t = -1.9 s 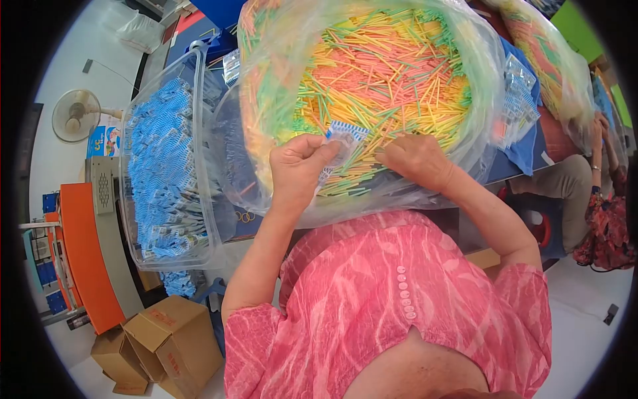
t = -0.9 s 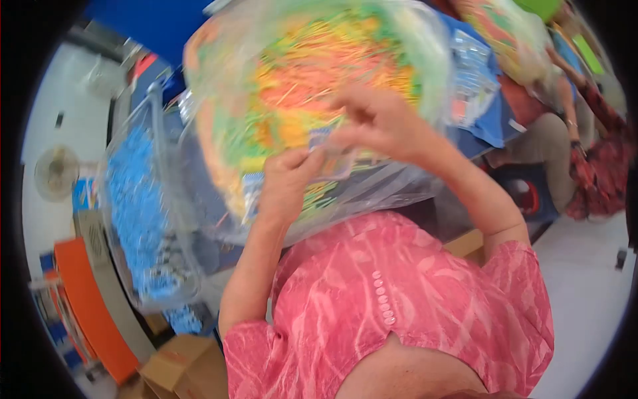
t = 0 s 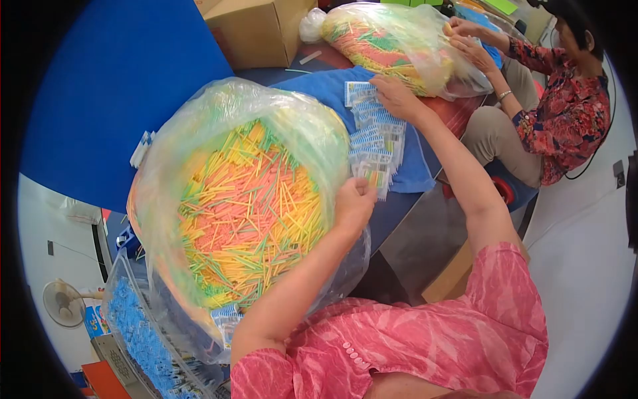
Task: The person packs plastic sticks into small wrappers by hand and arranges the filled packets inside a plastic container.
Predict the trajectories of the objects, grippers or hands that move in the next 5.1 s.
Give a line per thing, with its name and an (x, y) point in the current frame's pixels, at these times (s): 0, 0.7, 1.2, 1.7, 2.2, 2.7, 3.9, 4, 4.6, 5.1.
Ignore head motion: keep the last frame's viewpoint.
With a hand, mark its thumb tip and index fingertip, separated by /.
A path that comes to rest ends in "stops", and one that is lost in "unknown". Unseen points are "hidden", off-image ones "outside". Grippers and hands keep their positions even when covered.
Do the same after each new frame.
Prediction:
small blue-striped wrapper: (372, 177) (373, 163) (380, 165) hidden hidden hidden hidden hidden hidden hidden
stack of filled blue-striped packets: (378, 135) (379, 135) (378, 139) (393, 141) (404, 141) (407, 147) (396, 141) (401, 141) (182, 285) (140, 377)
left hand: (375, 188)/(368, 183) (380, 181)/(370, 171) (379, 180)/(368, 169) (406, 170)/(376, 119) (407, 163)/(384, 127) (400, 180)/(384, 121) (401, 178)/(374, 133) (406, 181)/(375, 134) (218, 304)/(166, 278) (156, 395)/(132, 396)
right hand: (376, 91)/(373, 85) (385, 141)/(378, 106) (381, 152)/(381, 113) (399, 161)/(391, 119) (408, 171)/(413, 118) (414, 168)/(408, 115) (397, 172)/(396, 128) (400, 172)/(396, 142) (205, 329)/(136, 260) (151, 390)/(122, 378)

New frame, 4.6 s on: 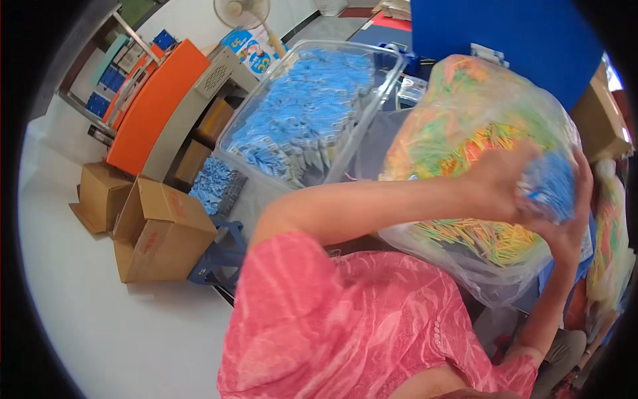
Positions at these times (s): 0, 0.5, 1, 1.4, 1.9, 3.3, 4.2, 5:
stack of filled blue-striped packets: (548, 188) (293, 103) (313, 140) (320, 121) (313, 120) hidden hidden hidden
left hand: (535, 219)/(532, 161) (291, 128)/(258, 91) (280, 165)/(280, 165) (284, 166)/(281, 166) (279, 160)/(268, 160) (327, 182)/(331, 186) (464, 299)/(487, 285) (478, 298)/(491, 283)
right hand: (523, 215)/(568, 151) (300, 120)/(293, 75) (301, 141)/(323, 107) (308, 120)/(328, 91) (292, 155)/(294, 128) (576, 289)/(594, 216) (512, 247)/(515, 244) (520, 245)/(520, 242)

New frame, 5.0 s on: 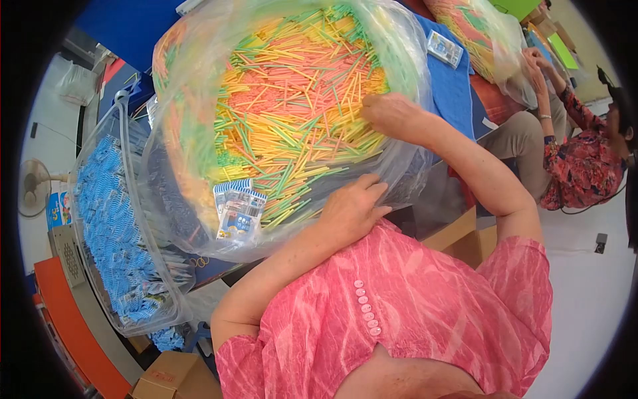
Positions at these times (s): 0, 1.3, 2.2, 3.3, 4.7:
bundle of green and yellow sticks: hidden (304, 141) (299, 157) (318, 188) (310, 191)
small blue-striped wrapper: (241, 215) (241, 215) (241, 215) (239, 204) (264, 192)
left hand: (384, 211)/(382, 186) (322, 135)/(324, 148) (281, 128)/(305, 138) (251, 213)/(223, 202) (257, 190)/(267, 181)
right hand: (375, 121)/(373, 118) (352, 133)/(338, 113) (326, 171)/(308, 125) (306, 172)/(320, 172) (288, 180)/(309, 170)

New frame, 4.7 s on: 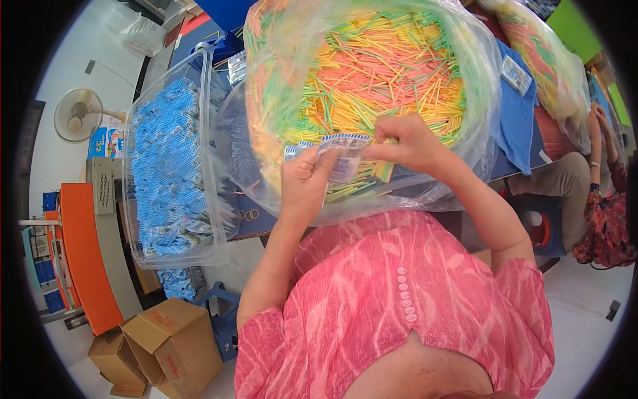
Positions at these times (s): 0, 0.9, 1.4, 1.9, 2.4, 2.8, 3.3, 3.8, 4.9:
bundle of green and yellow sticks: (384, 168) (375, 134) hidden hidden hidden hidden hidden hidden hidden
small blue-striped wrapper: (341, 158) (366, 162) (467, 109) (512, 72) (515, 92) stops
bundle of yellow sticks: hidden hidden hidden hidden hidden (425, 113) (394, 99) (386, 127) (384, 133)
left hand: (337, 153)/(347, 149) (364, 170)/(372, 166) (367, 149)/(370, 147) (357, 142)/(357, 135) (374, 154)/(375, 148) (402, 144)/(400, 139) (412, 95)/(422, 107) (395, 106)/(409, 116) (381, 103)/(397, 107)
right hand: (367, 153)/(387, 149) (353, 139)/(373, 130) (490, 110)/(489, 96) (500, 67)/(502, 54) (439, 121)/(435, 112) (438, 117)/(442, 113) (412, 130)/(406, 127) (399, 111)/(395, 107) (400, 138)/(394, 84)

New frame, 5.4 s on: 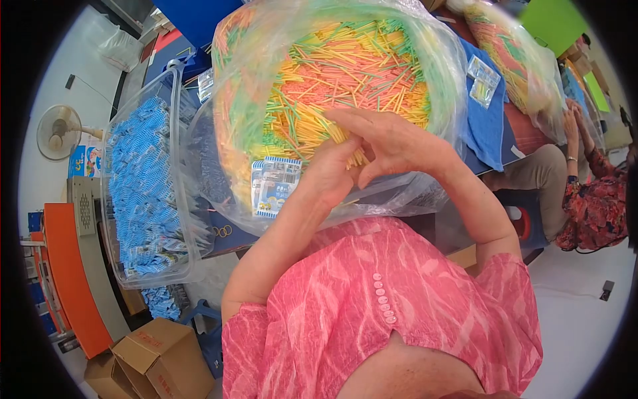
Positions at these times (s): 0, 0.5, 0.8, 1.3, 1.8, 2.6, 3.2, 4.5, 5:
bundle of yellow sticks: (349, 146) (359, 148) (358, 166) (342, 179) (324, 183) (361, 152) hidden hidden hidden
small blue-striped wrapper: (279, 187) (279, 187) (280, 175) (269, 187) (277, 193) (320, 162) (336, 157) (483, 93) (483, 93)
left hand: (359, 132)/(368, 125) (375, 159)/(374, 156) (308, 187)/(286, 167) (257, 186)/(252, 182) (261, 184)/(262, 172) (305, 170)/(308, 162) (324, 159)/(334, 154) (345, 163)/(346, 150) (367, 144)/(369, 139)
right hand: (360, 175)/(334, 119) (336, 158)/(353, 144) (343, 146)/(361, 150) (325, 164)/(346, 165) (299, 178)/(323, 164) (333, 124)/(358, 130) (343, 131)/(352, 121) (408, 116)/(395, 103) (395, 112)/(395, 108)

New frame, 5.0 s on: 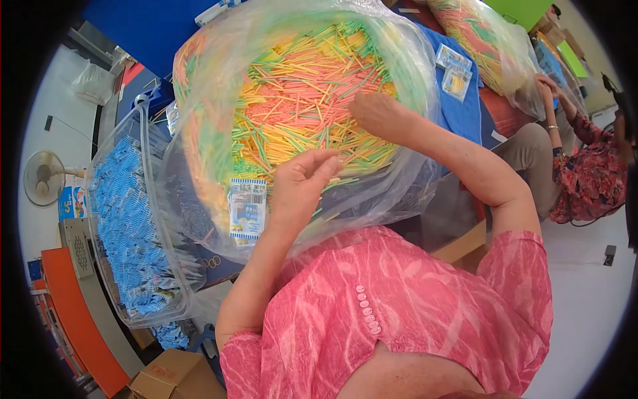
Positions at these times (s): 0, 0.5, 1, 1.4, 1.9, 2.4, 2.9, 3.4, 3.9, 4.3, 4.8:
bundle of pink and yellow sticks: hidden (349, 115) (307, 138) (308, 151) (310, 150) (297, 157) (326, 162) (317, 167) (318, 174) (318, 169) (313, 187)
left hand: (336, 161)/(337, 155) (343, 104)/(354, 109) (302, 119)/(316, 116) (311, 139)/(326, 137) (319, 131)/(331, 142) (309, 145)/(321, 160) (331, 140)/(346, 143) (327, 141)/(336, 140) (335, 164)/(340, 159) (341, 180)/(337, 175) (245, 213)/(217, 199)
right hand: (364, 118)/(363, 114) (351, 124)/(353, 120) (326, 151)/(320, 152) (331, 141)/(334, 143) (347, 109)/(341, 116) (367, 153)/(366, 146) (332, 154)/(335, 150) (338, 198)/(300, 131) (331, 206)/(302, 156) (303, 193)/(311, 171) (302, 176)/(324, 176)

